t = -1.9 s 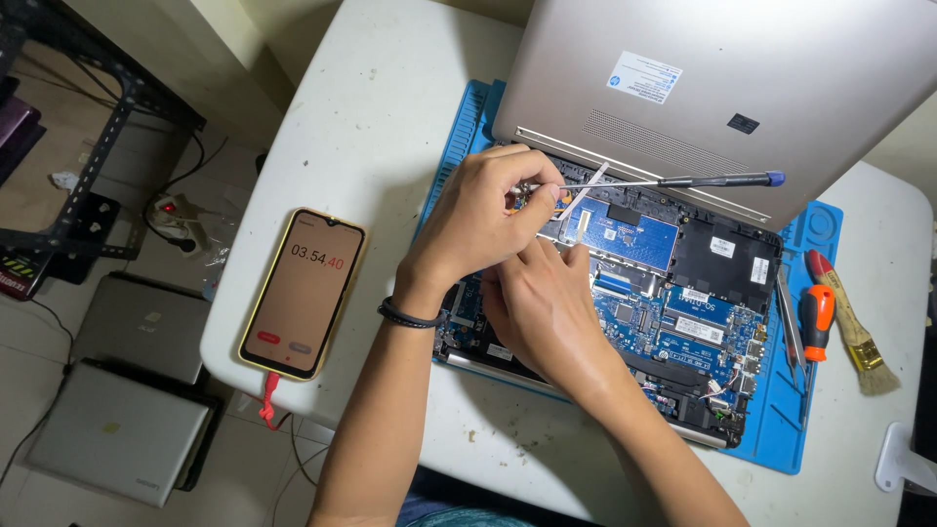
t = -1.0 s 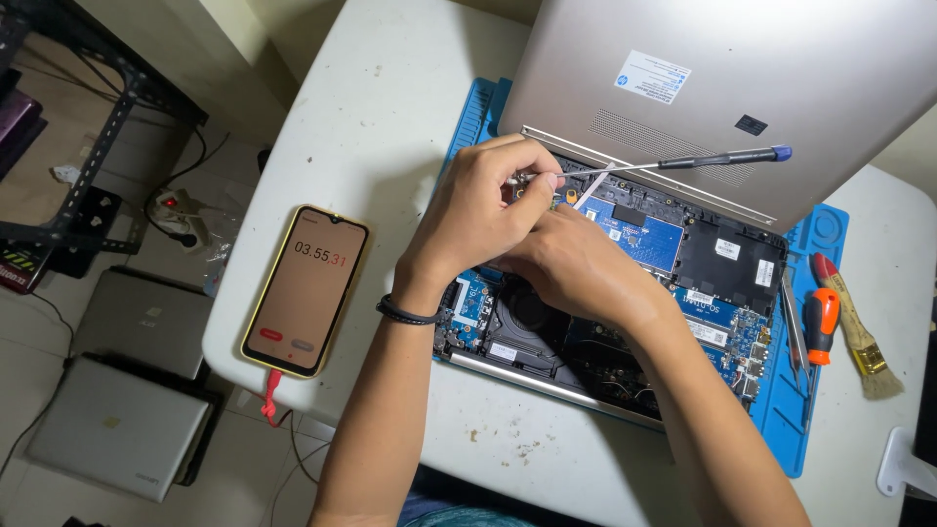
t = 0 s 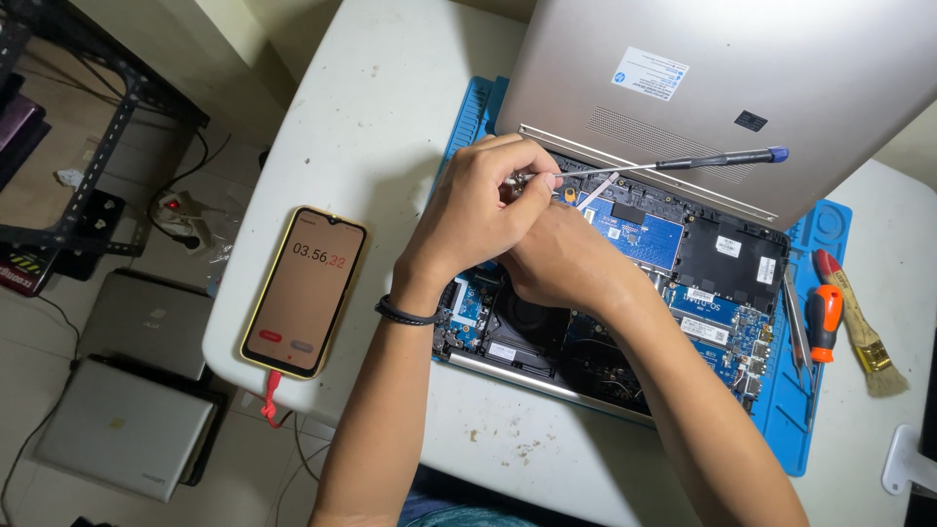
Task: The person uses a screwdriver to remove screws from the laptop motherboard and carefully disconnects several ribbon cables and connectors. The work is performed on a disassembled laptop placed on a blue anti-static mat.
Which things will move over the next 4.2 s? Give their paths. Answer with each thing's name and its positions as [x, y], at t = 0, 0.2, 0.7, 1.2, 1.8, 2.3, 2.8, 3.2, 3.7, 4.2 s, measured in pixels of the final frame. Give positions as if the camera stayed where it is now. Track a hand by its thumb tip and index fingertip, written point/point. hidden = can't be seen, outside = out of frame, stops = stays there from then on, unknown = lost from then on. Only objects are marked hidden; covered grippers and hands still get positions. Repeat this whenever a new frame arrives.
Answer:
thin black screwdriver with blue cap: [659, 165] [664, 163] [680, 159] [702, 220] [636, 213] [619, 227] stops
narrow white ribbon cable: [594, 195] [595, 194] [601, 193] [617, 193] [605, 197] [596, 200] [600, 203] [598, 209] stops
left hand: [549, 176]/[554, 191] [547, 177]/[556, 190] [561, 172]/[575, 185] [587, 209]/[599, 221] [564, 205]/[573, 217] [543, 220]/[553, 229] [526, 240]/[540, 238] [525, 243]/[539, 237] [526, 246]/[536, 236] [534, 229]/[537, 231]
right hand: [508, 256]/[502, 245] [508, 250]/[501, 239] [573, 244]/[562, 233] [649, 258]/[644, 237] [553, 272]/[555, 272] [548, 262]/[556, 264] [544, 263]/[555, 265] [543, 263]/[554, 269] [541, 264]/[554, 271] [575, 276]/[576, 272]

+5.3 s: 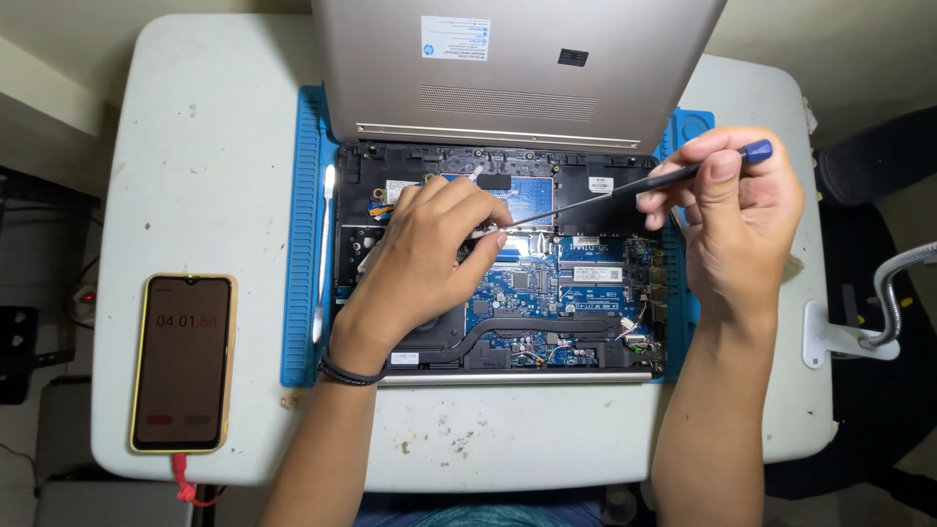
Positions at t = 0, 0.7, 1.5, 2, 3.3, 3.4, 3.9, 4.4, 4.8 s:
thin black screwdriver with blue cap: [630, 189] [611, 202] [589, 227] [561, 230] [510, 217] stops
left hand: [497, 238]/[502, 229] [495, 230]/[510, 221] [498, 230]/[507, 231] [475, 229]/[488, 231] [423, 223]/[430, 215] [444, 228]/[453, 219] [597, 329]/[610, 325] stops
right hand: [722, 151]/[695, 156] [690, 183]/[675, 189] [652, 237]/[650, 226] [641, 242]/[644, 235] [629, 227]/[623, 228] [641, 254]/[637, 269] [649, 326]/[643, 342] [653, 334]/[634, 337] [653, 337]/[636, 340]

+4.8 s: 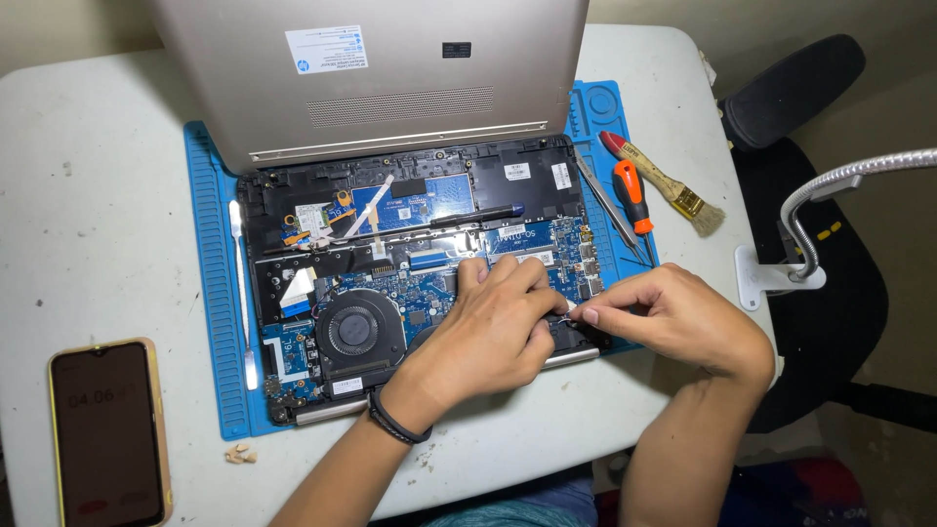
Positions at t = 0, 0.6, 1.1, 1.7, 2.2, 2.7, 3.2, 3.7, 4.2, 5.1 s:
left hand: [536, 327]/[551, 318] [536, 321]/[562, 313] [532, 328]/[552, 318] [535, 332]/[549, 316] [534, 335]/[548, 319] [535, 345]/[546, 326] stops

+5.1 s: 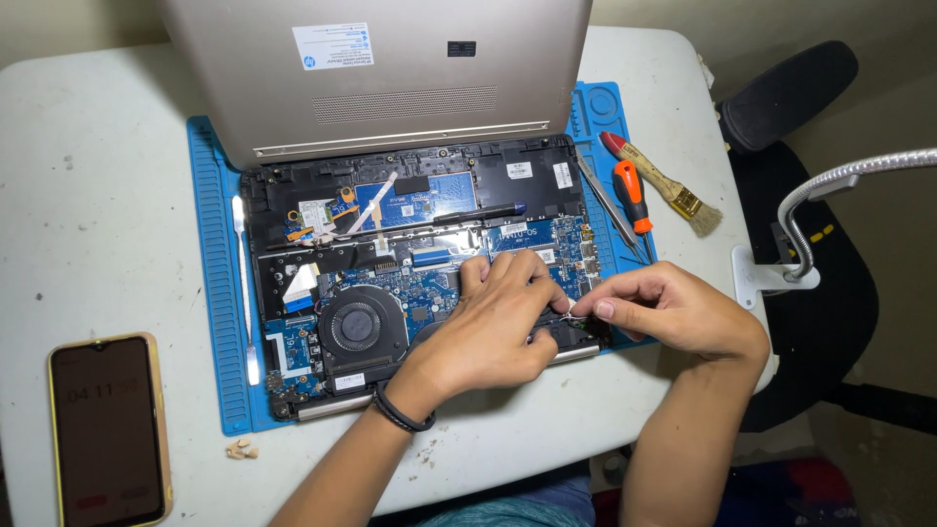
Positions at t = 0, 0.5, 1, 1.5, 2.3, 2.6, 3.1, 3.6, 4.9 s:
left hand: [540, 341]/[549, 322] [539, 344]/[549, 324] [551, 332]/[549, 315] [548, 302]/[556, 301] [566, 314]/[568, 299] [565, 312]/[567, 297] [563, 312]/[569, 297] [563, 307]/[567, 297] [553, 316]/[553, 314]
right hand: [597, 305]/[581, 319] [591, 304]/[576, 314] [585, 338]/[583, 330] [575, 328]/[585, 312] [595, 311]/[596, 307] [595, 308]/[600, 312] [592, 309]/[612, 322] [592, 323]/[599, 322] [594, 310]/[592, 306]

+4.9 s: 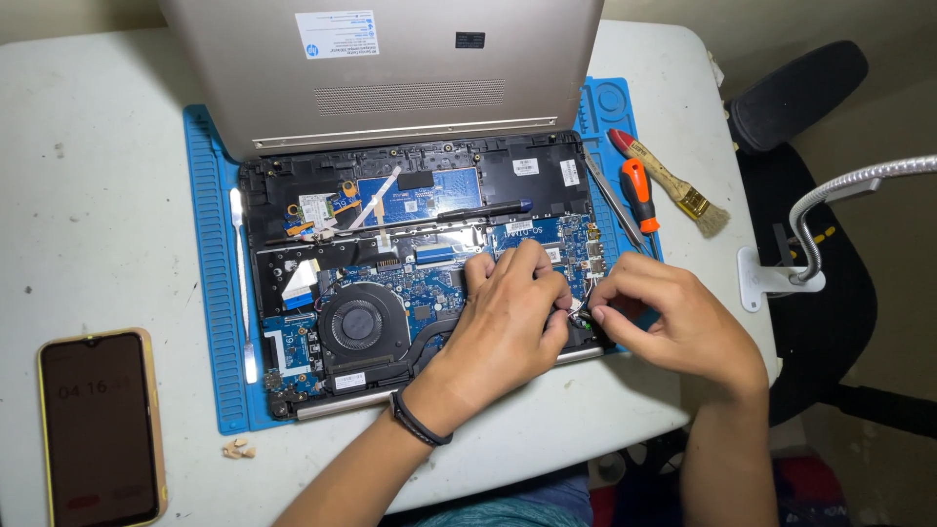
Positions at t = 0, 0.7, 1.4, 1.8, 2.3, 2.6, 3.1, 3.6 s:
left hand: [556, 316]/[557, 314] [549, 329]/[556, 321] [558, 323]/[554, 311] [554, 318]/[556, 309] [475, 274]/[499, 267] [390, 255]/[415, 263] [307, 243]/[332, 225] [281, 239]/[302, 221]
right hand: [598, 311]/[596, 306] [582, 325]/[584, 316] [582, 324]/[591, 328] [588, 319]/[596, 320] [581, 299]/[570, 274] [554, 321]/[551, 312] [505, 258]/[503, 244] [479, 224]/[469, 207]

